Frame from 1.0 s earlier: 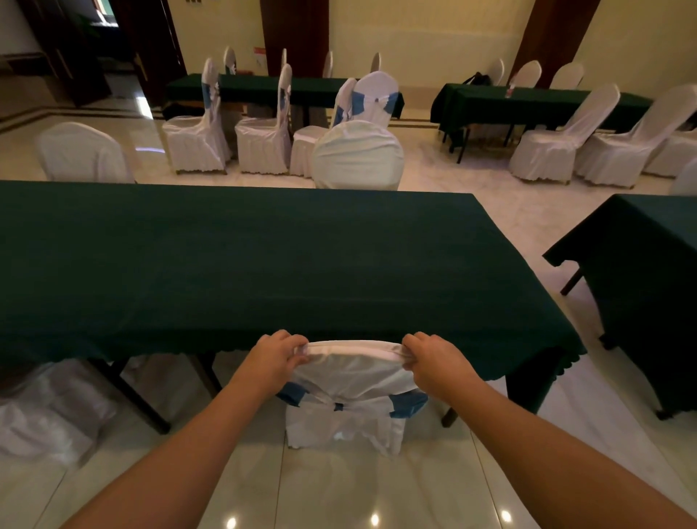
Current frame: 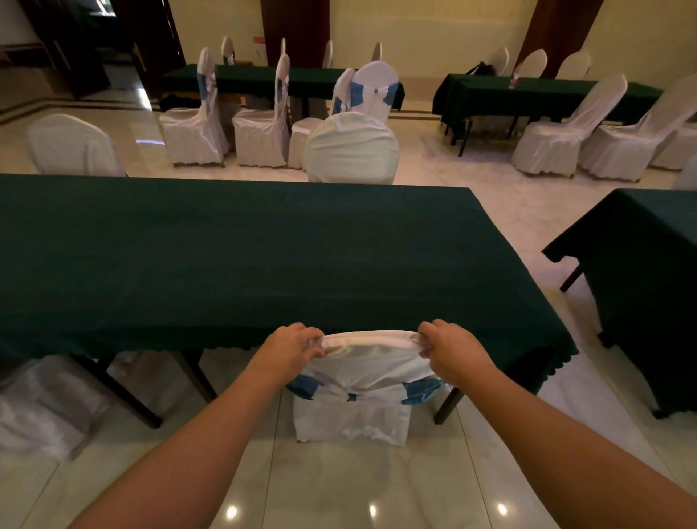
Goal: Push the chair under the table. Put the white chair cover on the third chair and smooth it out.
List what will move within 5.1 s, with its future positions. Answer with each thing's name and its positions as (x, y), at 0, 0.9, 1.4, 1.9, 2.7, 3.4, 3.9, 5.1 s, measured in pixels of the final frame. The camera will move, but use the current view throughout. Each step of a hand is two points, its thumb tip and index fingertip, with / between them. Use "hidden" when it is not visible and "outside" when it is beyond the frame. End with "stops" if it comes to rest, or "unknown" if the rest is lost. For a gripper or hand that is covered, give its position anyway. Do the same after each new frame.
white-covered chair with blue sash: (359, 386) (359, 389) (349, 382) (349, 384) (313, 394) stops
white-covered chair with blue sash: (41, 404) (41, 404) (41, 404) (41, 404) (41, 404) (41, 404) (41, 404) outside
left hand: (322, 347)/(323, 334) (311, 356)/(309, 350) (293, 343)/(292, 338) (301, 354)/(297, 326) outside outside outside outside
right hand: (424, 355)/(416, 339) (445, 361)/(429, 345) (424, 354)/(411, 335) (397, 354)/(400, 327) (2, 422)/(5, 340) outside outside outside

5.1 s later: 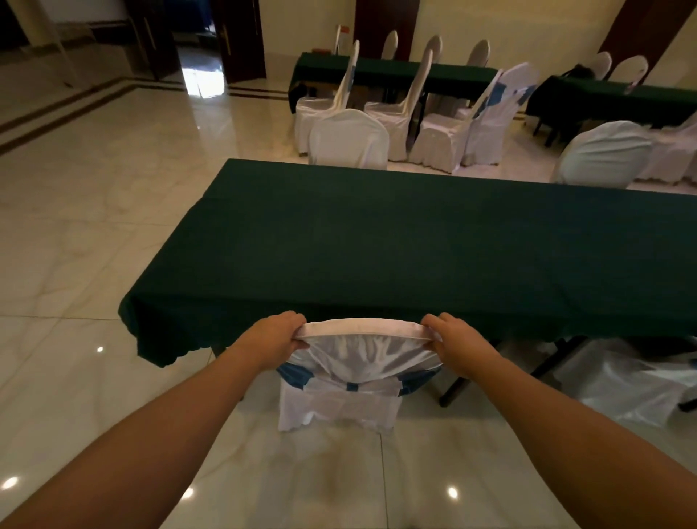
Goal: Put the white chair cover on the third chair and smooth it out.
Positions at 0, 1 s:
white-covered chair with blue sash: (351, 374) (339, 360)
left hand: (307, 346)/(307, 336) (292, 319)/(291, 309)
right hand: (429, 345)/(421, 329) (408, 323)/(400, 307)

